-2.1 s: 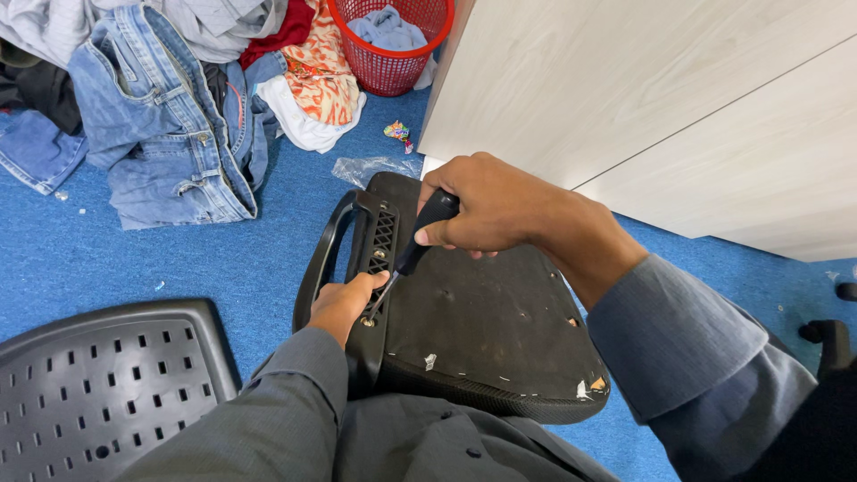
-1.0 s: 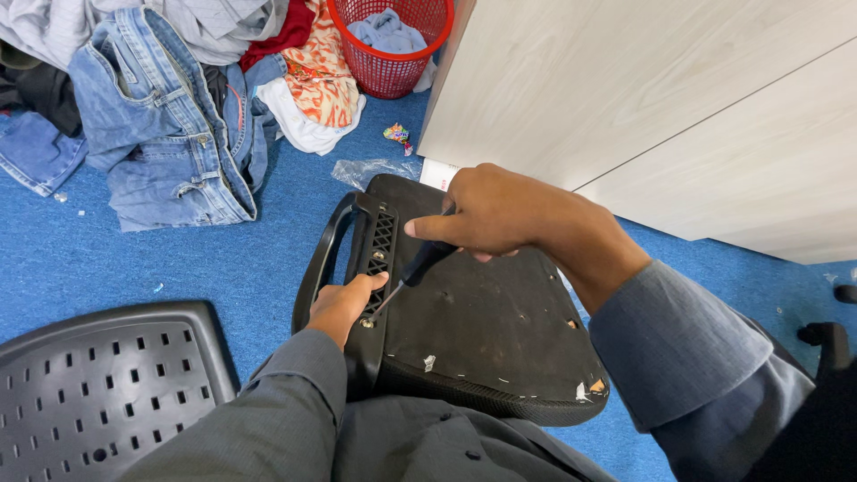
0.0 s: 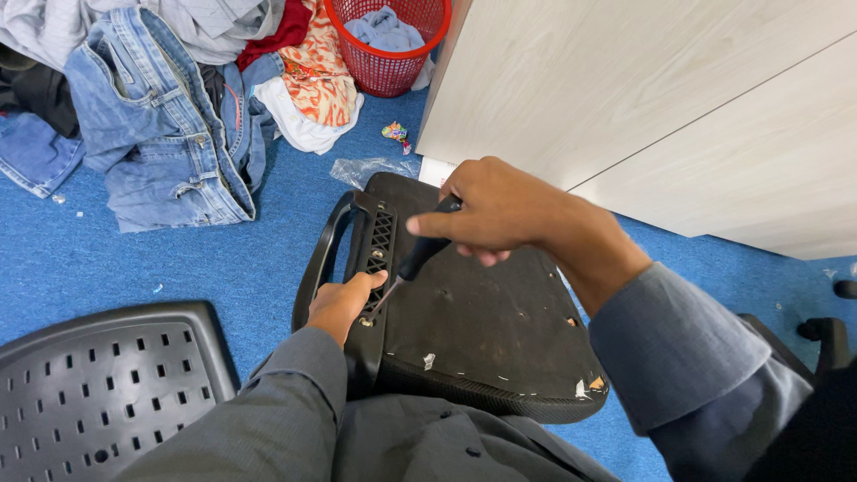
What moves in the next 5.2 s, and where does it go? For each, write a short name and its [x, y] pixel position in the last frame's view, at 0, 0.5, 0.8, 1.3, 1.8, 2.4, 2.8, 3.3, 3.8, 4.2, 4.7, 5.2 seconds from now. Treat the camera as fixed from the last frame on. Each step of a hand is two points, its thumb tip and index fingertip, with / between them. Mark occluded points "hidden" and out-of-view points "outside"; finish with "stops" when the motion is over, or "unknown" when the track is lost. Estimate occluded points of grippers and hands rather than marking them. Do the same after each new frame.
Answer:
black-handled screwdriver: [414, 262] [413, 250] [406, 252] [413, 257] [417, 256] [415, 255] [415, 255] [411, 262] [424, 274] [431, 276] [417, 284] [412, 290]
right hand: [421, 230]/[465, 244] [443, 232]/[429, 205] [417, 226]/[432, 215] [418, 221]/[459, 234] [432, 226]/[458, 239] [430, 221]/[455, 237] [428, 225]/[453, 237] [421, 242]/[430, 234] [432, 264]/[461, 253] [457, 280]/[458, 260] [446, 290]/[440, 273] [433, 298]/[451, 290]

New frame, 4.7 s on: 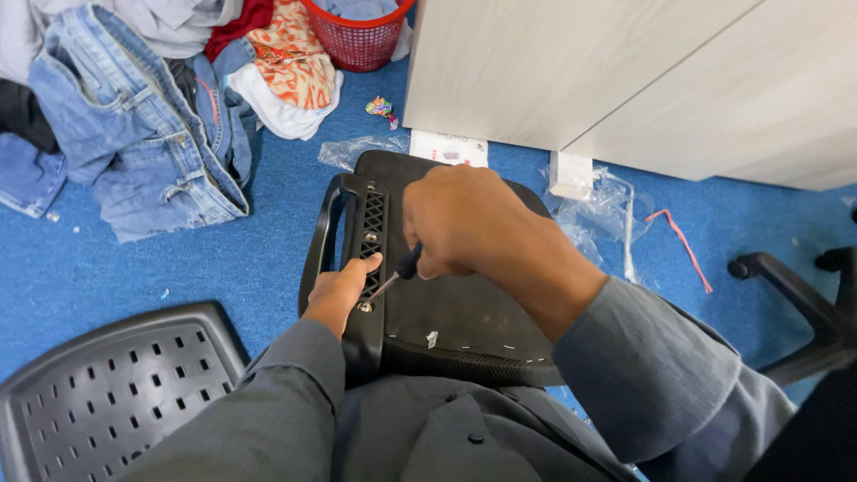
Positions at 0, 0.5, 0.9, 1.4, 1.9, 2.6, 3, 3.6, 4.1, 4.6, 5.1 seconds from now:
black-handled screwdriver: [407, 266] [402, 273] [405, 274] [404, 257] [402, 251] [403, 258] [408, 252] [419, 262] [461, 237] [452, 264] [471, 275]
black chair seat with armrest: [449, 284] [452, 285] [450, 285] [456, 280] [460, 279] [459, 278] [460, 279] [458, 277] [434, 271] [430, 275] [434, 320]
silver armrest screw: [366, 307] [369, 308] [368, 312] [364, 308] [362, 307] [361, 311] [362, 309] [361, 312] [370, 316] [357, 313] [353, 332]
left hand: [377, 258]/[343, 281] [375, 263]/[340, 285] [374, 265]/[338, 288] [376, 259]/[343, 283] [377, 260]/[345, 285] [377, 262]/[348, 287] [377, 259]/[344, 285] [384, 257]/[345, 286] [391, 278]/[365, 290] [376, 278]/[348, 283] [378, 313]/[358, 311]
right hand: [437, 271]/[430, 253] [424, 280]/[442, 270] [423, 280]/[452, 268] [417, 255]/[418, 243] [422, 250]/[412, 234] [419, 259]/[445, 243] [428, 260]/[434, 249] [436, 265]/[445, 267] [456, 252]/[472, 263] [445, 277]/[454, 285] [453, 299]/[463, 300]

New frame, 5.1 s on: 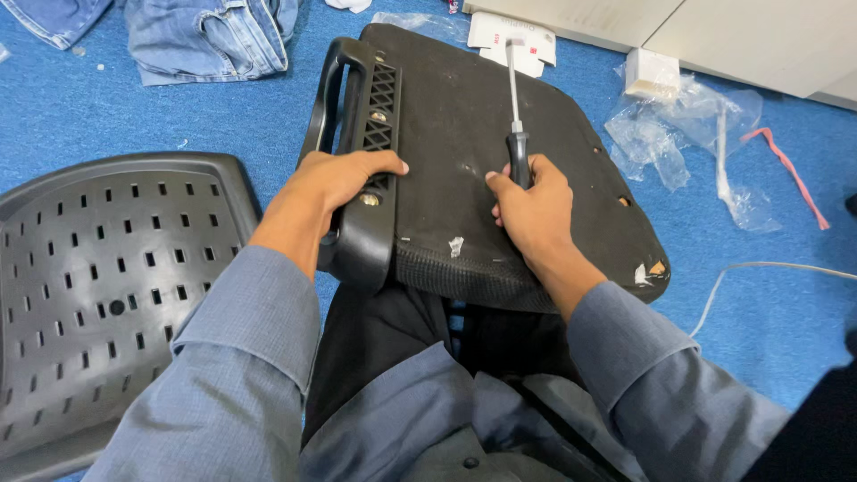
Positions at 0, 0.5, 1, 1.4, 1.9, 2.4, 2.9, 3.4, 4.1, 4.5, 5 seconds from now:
black-handled screwdriver: [517, 145] [538, 179] [534, 197] [538, 242] [527, 249] [522, 257] [525, 255] [541, 262] [541, 267] [538, 274] [549, 246]
black chair seat with armrest: [469, 171] [486, 265] [457, 287] stops
left hand: [400, 169]/[378, 181] [408, 199]/[357, 184] [546, 253]/[503, 242] [553, 280]/[520, 277] [547, 275]/[517, 281] [542, 280]/[508, 297] [548, 282]/[509, 293] [556, 288]/[523, 297] [554, 298]/[526, 299] [546, 303]/[516, 304] [560, 271]/[512, 267]
right hand: [492, 175]/[503, 179] [507, 204]/[517, 205] [512, 229]/[518, 218] [547, 289]/[539, 266] [552, 344]/[556, 335] [560, 372]/[564, 362] [565, 368]/[570, 356] [577, 320]/[604, 298] [568, 297]/[584, 284] [583, 303]/[588, 308] [655, 212]/[641, 195]

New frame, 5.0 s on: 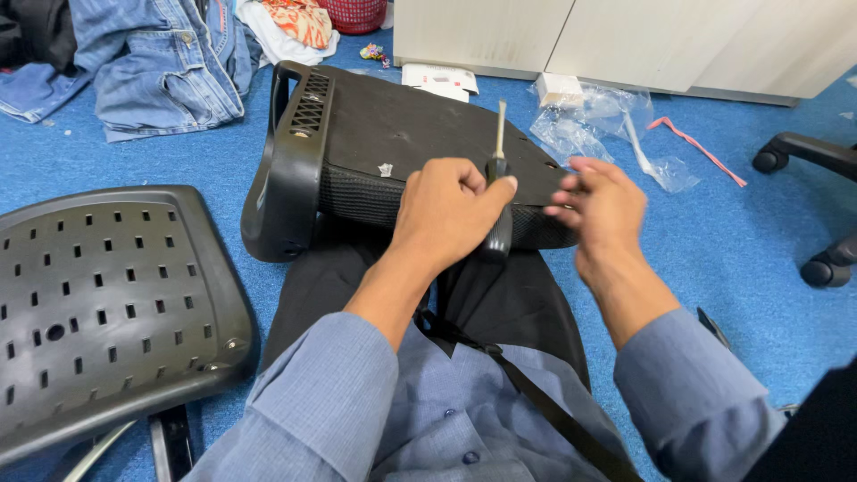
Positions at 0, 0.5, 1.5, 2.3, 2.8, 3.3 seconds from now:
black-handled screwdriver: [498, 171] [490, 197] [681, 74] [647, 271] [608, 276] [604, 176]
black chair seat with armrest: [408, 141] [408, 141] [488, 80] [511, 165] [509, 173] [449, 125]
silver armrest screw: hidden hidden hidden hidden [537, 243] [535, 175]
left hand: [511, 184]/[478, 208] [357, 119]/[334, 113] [503, 7]/[452, 48] [506, 170]/[499, 211] [455, 153]/[441, 175] [419, 143]/[405, 171]
right hand: [587, 170]/[573, 164] [475, 184]/[473, 197] [633, 24]/[654, 56] [618, 229]/[600, 229] [599, 235]/[593, 250] [574, 137]/[576, 161]

